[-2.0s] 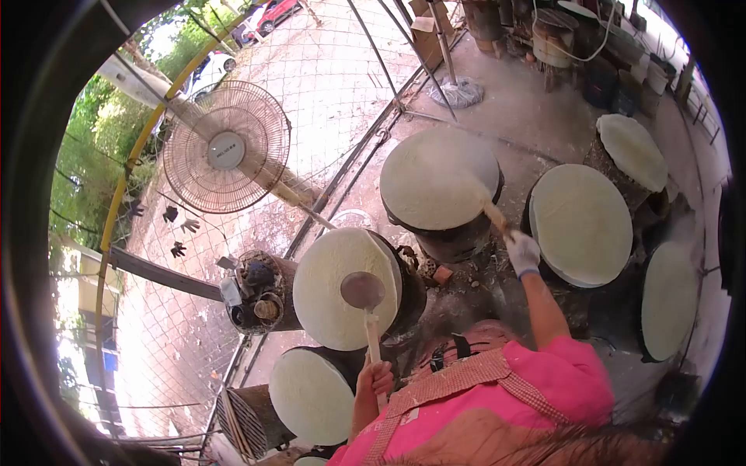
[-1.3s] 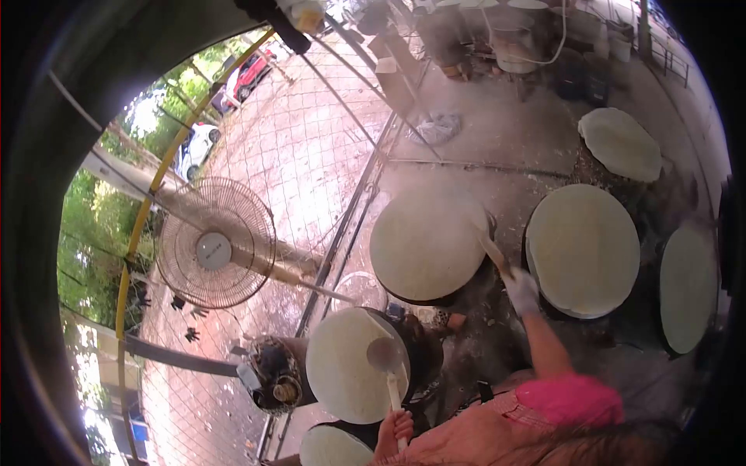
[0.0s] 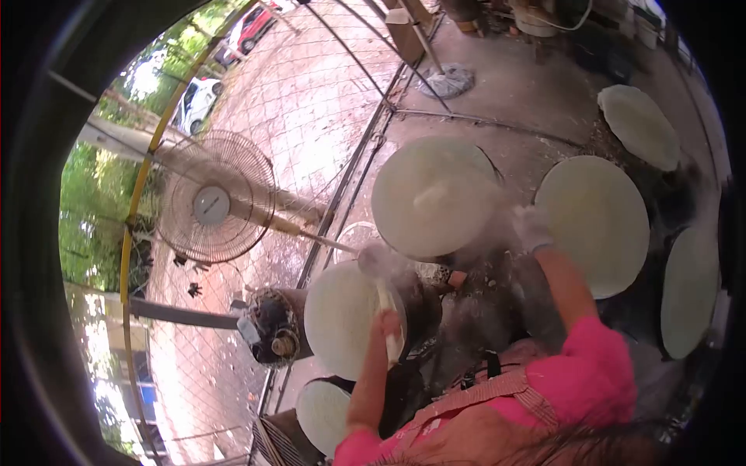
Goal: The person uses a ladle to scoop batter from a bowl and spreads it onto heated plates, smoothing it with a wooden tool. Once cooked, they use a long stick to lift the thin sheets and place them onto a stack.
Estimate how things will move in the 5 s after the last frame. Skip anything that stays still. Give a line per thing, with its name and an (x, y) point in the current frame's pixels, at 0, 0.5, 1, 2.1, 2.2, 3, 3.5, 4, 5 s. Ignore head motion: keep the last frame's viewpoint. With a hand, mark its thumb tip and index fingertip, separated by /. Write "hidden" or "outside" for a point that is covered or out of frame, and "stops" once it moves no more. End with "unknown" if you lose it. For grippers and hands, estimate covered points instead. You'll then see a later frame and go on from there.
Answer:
metal ladle with pale handle: (384, 294) (417, 250) (432, 333) (460, 387) (458, 388) (510, 358) (538, 333) (520, 352) outside
long flat wooden spreader stick: (501, 210) (464, 253) (468, 270) (526, 295) (532, 293) (613, 45) (694, 127) (654, 184) (420, 339)
thin round pancake sheet: (594, 224) (594, 224) (594, 224) (594, 224) (593, 224) (626, 128) (641, 110) (640, 128) (640, 128)
left hand: (387, 304)/(382, 316) (420, 257)/(421, 268) (434, 342)/(429, 360) (456, 402)/(452, 415) (454, 404)/(452, 415) (509, 376)/(503, 393) (533, 356)/(543, 352) (512, 384)/(509, 368) outside
right hand: (510, 221)/(512, 220) (492, 281)/(496, 281) (515, 331)/(525, 318) (583, 295)/(584, 282) (589, 295)/(589, 287) (669, 105)/(665, 99) (685, 134)/(683, 141) (617, 181)/(626, 179) (448, 323)/(443, 316)

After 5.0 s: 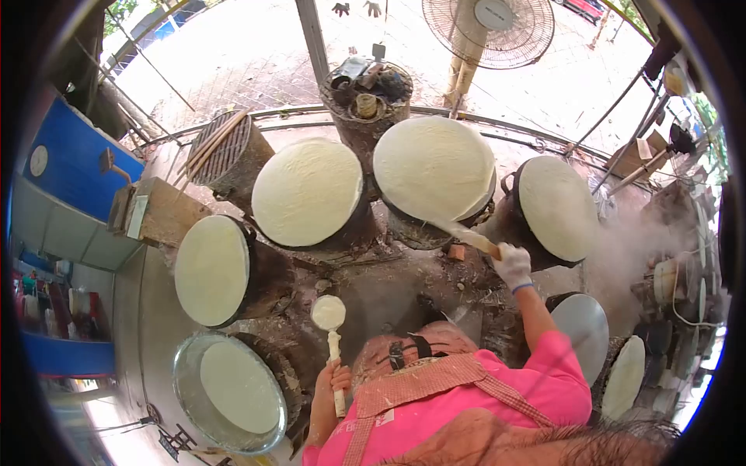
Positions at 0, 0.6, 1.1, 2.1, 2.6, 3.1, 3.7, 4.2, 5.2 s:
metal ladle with pale handle: (333, 344) (362, 340) (365, 342) (292, 366) (270, 376) (252, 354) (228, 372) (254, 416) (146, 454)
long flat wooden spreader stick: (469, 236) (437, 242) (388, 148) (274, 64) (148, 130) (228, 78) (191, 172) (235, 387) (158, 398)
thin round pancake sheet: (434, 169) (433, 166) (422, 152) (366, 85) (226, 140) (210, 141) (218, 146) stops
left hand: (337, 359)/(333, 372) (367, 355)/(372, 351) (375, 356)/(375, 345) (304, 376)/(308, 390) (282, 384)/(289, 396) (264, 369)/(271, 376) (241, 381)/(238, 377) (262, 411)/(265, 411) (163, 461)/outside
right hand: (497, 256)/(500, 249) (469, 202)/(469, 200) (442, 121)/(440, 119) (340, 36)/(343, 32) (169, 113)/(177, 107) (236, 111)/(243, 108) (216, 170)/(219, 168) (231, 360)/(230, 351) (204, 390)/(206, 382)

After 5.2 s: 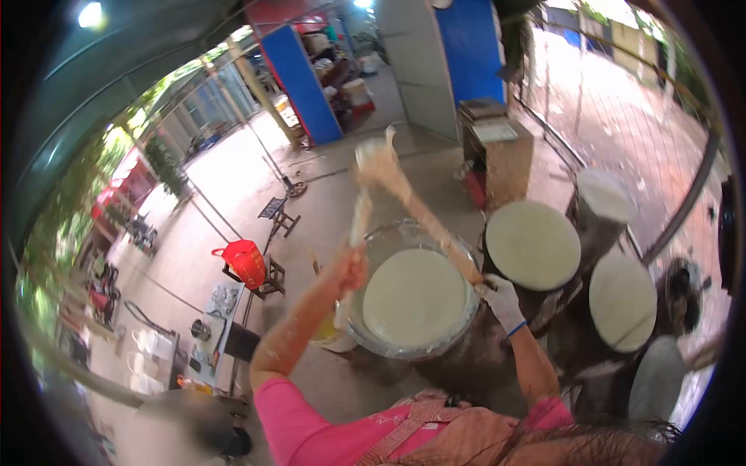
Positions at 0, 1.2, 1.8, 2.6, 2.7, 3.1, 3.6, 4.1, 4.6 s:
metal ladle with pale handle: (361, 216) (668, 386) (687, 348) (628, 354) (626, 355) (629, 359) (615, 365) (595, 370) (586, 375)
long flat wooden spreader stick: (434, 227) (662, 425) (667, 402) (659, 400) (667, 416) (669, 400) (657, 391) (650, 394) (652, 403)
left hand: (360, 240)/(355, 251) (662, 395)/(666, 386) (673, 357)/(687, 343) (611, 365)/(622, 349) (610, 366)/(618, 350) (613, 374)/(622, 356) (600, 387)/(604, 368) (581, 396)/(585, 376) (575, 402)/(576, 382)
right hand: (481, 288)/(483, 286) (630, 461)/(631, 461) (651, 421)/(650, 422) (644, 427)/(643, 427) (644, 433)/(644, 432) (655, 426)/(654, 425) (649, 424)/(648, 423) (649, 431)/(647, 429) (655, 438)/(653, 434)

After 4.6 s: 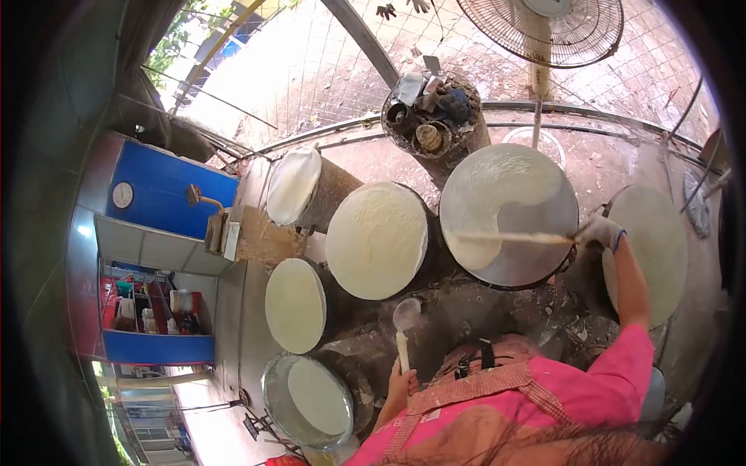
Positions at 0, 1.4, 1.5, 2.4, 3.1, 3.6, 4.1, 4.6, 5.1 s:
metal ladle with pale handle: (402, 344) (345, 383) (358, 375) (410, 363) (388, 362) (391, 344) (438, 267) (423, 325) (370, 383)
long flat wooden spreader stick: (515, 238) (528, 300) (517, 291) (549, 284) (546, 258) (555, 247) (567, 274) (486, 304) (468, 350)
left hand: (415, 372)/(405, 354) (346, 412)/(352, 394) (355, 404)/(358, 399) (402, 383)/(397, 389) (382, 383)/(375, 390) (386, 360)/(381, 367) (447, 279)/(439, 282) (420, 333)/(419, 348) (367, 399)/(374, 397)
right hand: (574, 241)/(567, 237) (518, 335)/(524, 330) (510, 327)/(515, 322) (544, 323)/(548, 319) (545, 292)/(544, 284) (559, 268)/(562, 263) (563, 311)/(568, 310) (508, 357)/(515, 353) (510, 357)/(514, 353)

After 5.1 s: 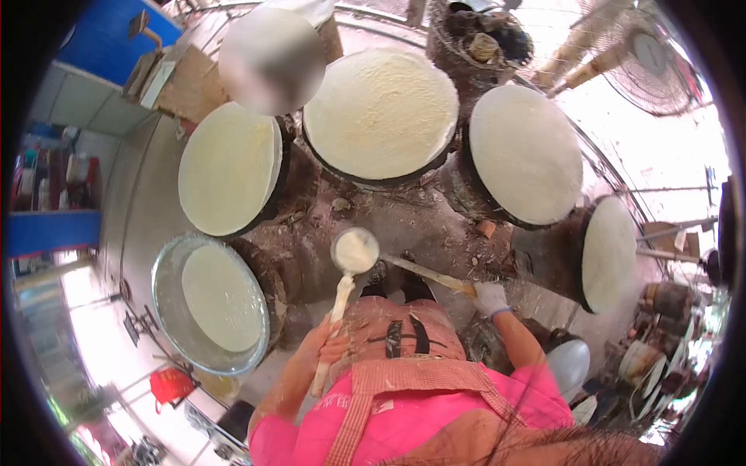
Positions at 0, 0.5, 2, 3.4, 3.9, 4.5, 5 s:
metal ladle with pale handle: (343, 294) (347, 331) (322, 320) (274, 323) (259, 292) (225, 306) (226, 337)
long flat wooden spreader stick: (429, 274) hidden (508, 206) (230, 19) outside (259, 12) (225, 307)
thin round pancake sheet: (380, 114) (380, 114) (380, 114) (298, 36) (249, 2) (280, 24) (280, 24)
left hand: (336, 319)/(346, 316) (348, 356)/(356, 345) (325, 338)/(331, 328) (283, 334)/(283, 350) (252, 270)/(256, 275) (232, 314)/(234, 308) (240, 338)/(240, 336)
right hand: (476, 293)/(479, 290) (453, 218)/(454, 213) (509, 244)/(516, 241) outside outside (285, 35)/(294, 32) (232, 288)/(231, 276)

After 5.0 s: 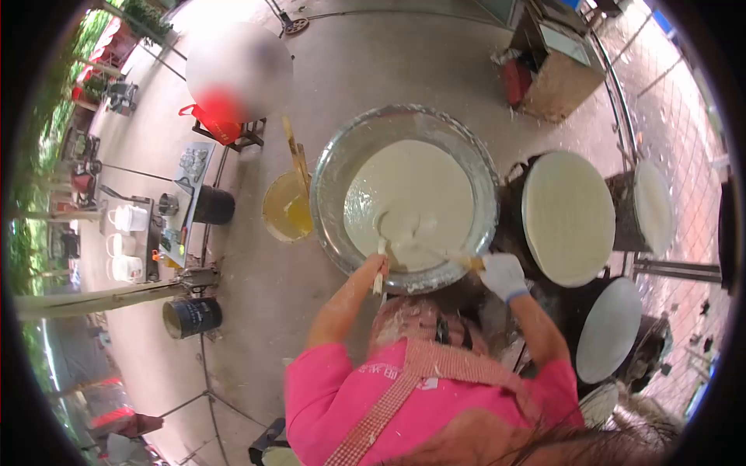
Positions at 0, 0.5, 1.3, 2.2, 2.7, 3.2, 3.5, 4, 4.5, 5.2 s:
metal ladle with pale handle: (385, 242) (377, 236) (502, 269) (617, 327) (644, 312) (576, 293) (581, 304) (580, 309) (555, 316) (532, 325)
long flat wooden spreader stick: (445, 256) (456, 266) (532, 301) (601, 387) (611, 362) (615, 361) (620, 348) (627, 359) (621, 342) (627, 321)
left hand: (395, 265)/(395, 262) (379, 236)/(370, 256) (464, 297)/(443, 310) (609, 334)/(616, 326) (626, 318)/(643, 305) (552, 300)/(571, 286) (558, 318)/(574, 298) (558, 327)/(574, 304) (534, 346)/(539, 325) (515, 352)/(515, 344)
right hand: (482, 273)/(491, 266) (477, 311)/(492, 301) (512, 376)/(516, 366) (574, 410)/(576, 409) (594, 375)/(592, 373) (596, 378)/(597, 375) (596, 378)/(597, 373) (606, 384)/(604, 378) (605, 381)/(603, 378) (612, 367)/(612, 360)

